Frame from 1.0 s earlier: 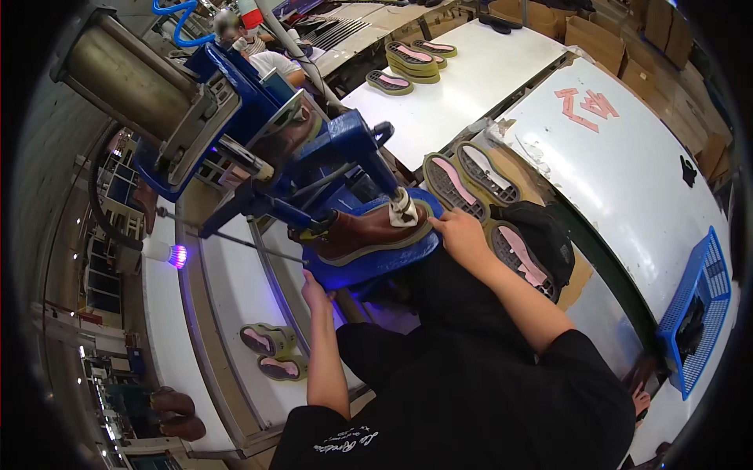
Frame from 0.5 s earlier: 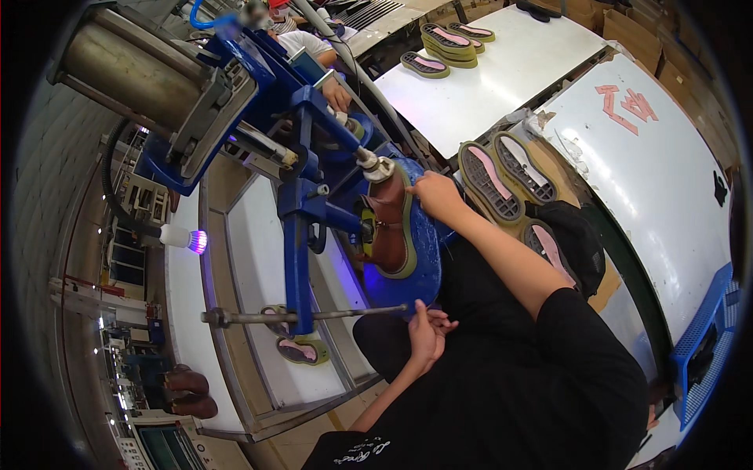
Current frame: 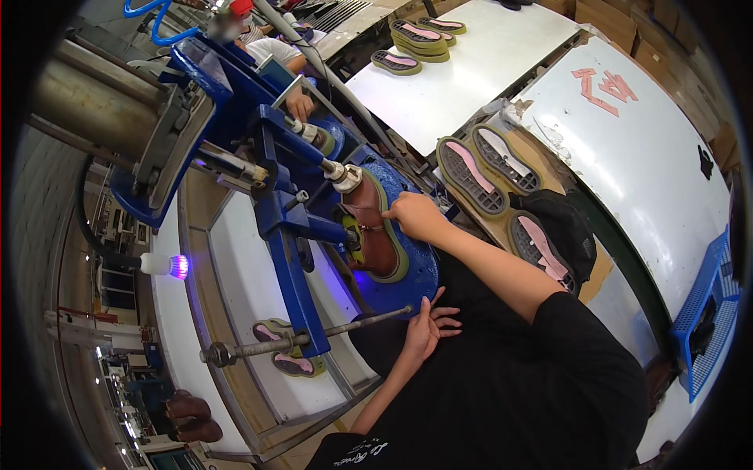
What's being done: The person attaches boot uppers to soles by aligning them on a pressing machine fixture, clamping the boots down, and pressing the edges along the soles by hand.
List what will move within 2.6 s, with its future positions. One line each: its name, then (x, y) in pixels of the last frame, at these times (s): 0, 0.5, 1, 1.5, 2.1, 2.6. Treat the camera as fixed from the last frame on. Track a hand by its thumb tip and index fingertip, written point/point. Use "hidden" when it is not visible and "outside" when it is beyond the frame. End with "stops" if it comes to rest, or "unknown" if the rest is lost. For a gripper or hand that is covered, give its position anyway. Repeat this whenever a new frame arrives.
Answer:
brown leather boot upper: (374, 228) (374, 228) (374, 228) (374, 228) (371, 224) (318, 260)
thin marking pen: (385, 215) (401, 251) (422, 258) (445, 265) (425, 284) hidden
blue swivel press fixture with metal rod: (280, 214) (281, 206) (278, 225) (231, 241) stops
left hand: (423, 299)/(443, 290) (422, 301)/(445, 298) (412, 306)/(433, 304) (395, 312)/(415, 310) (385, 291)/(406, 292) (305, 272)/(294, 266)
right hand: (401, 218)/(385, 216) (419, 263)/(402, 253) (412, 302)/(397, 291) (441, 242)/(434, 240) (378, 251)/(384, 218) (383, 253)/(375, 243)

